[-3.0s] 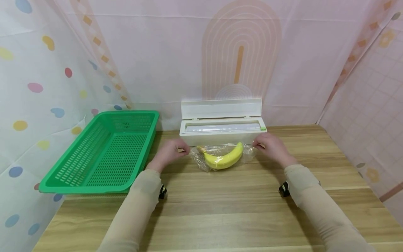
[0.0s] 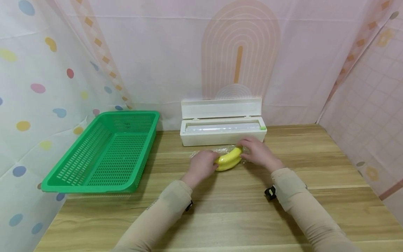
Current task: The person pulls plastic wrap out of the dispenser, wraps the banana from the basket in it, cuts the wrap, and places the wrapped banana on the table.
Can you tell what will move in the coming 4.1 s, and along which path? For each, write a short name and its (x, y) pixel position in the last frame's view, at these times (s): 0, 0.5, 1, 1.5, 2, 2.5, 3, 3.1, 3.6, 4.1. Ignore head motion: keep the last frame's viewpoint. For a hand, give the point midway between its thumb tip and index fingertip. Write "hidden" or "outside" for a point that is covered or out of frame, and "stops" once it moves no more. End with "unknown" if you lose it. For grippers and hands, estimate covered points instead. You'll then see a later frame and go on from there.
left hand: (209, 163) (208, 163) (207, 163) (207, 163) (205, 163) (205, 160) (199, 163) stops
right hand: (229, 151) (229, 151) (230, 153) (230, 154) (231, 156) (230, 156) (232, 165) (233, 167) (233, 167) (237, 158)

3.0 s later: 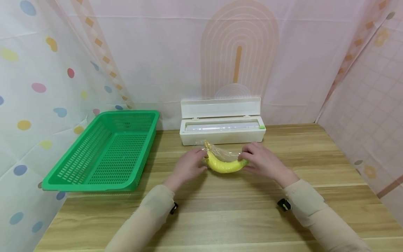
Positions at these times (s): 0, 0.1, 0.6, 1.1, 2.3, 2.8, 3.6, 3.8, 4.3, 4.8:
left hand: (198, 162) (198, 162) (195, 162) (195, 161) (204, 155) (205, 155) (202, 152) (204, 150) (208, 149) (209, 149)
right hand: (232, 164) (232, 166) (232, 165) (237, 156) (231, 165) (225, 169) (223, 162) (222, 154) (213, 149) (212, 151)

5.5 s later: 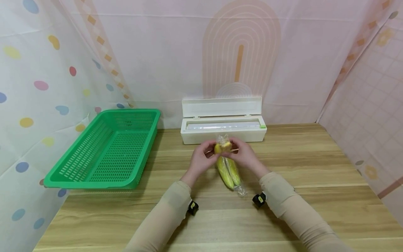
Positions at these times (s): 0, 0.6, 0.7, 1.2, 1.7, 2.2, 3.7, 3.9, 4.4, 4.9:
left hand: (210, 149) (213, 148) (213, 148) (212, 148) (212, 148) (214, 149) (216, 153) (216, 154) (217, 159) (218, 163)
right hand: (213, 148) (213, 148) (213, 148) (220, 146) (216, 161) (212, 154) (219, 153) (219, 155) (229, 163) (225, 165)

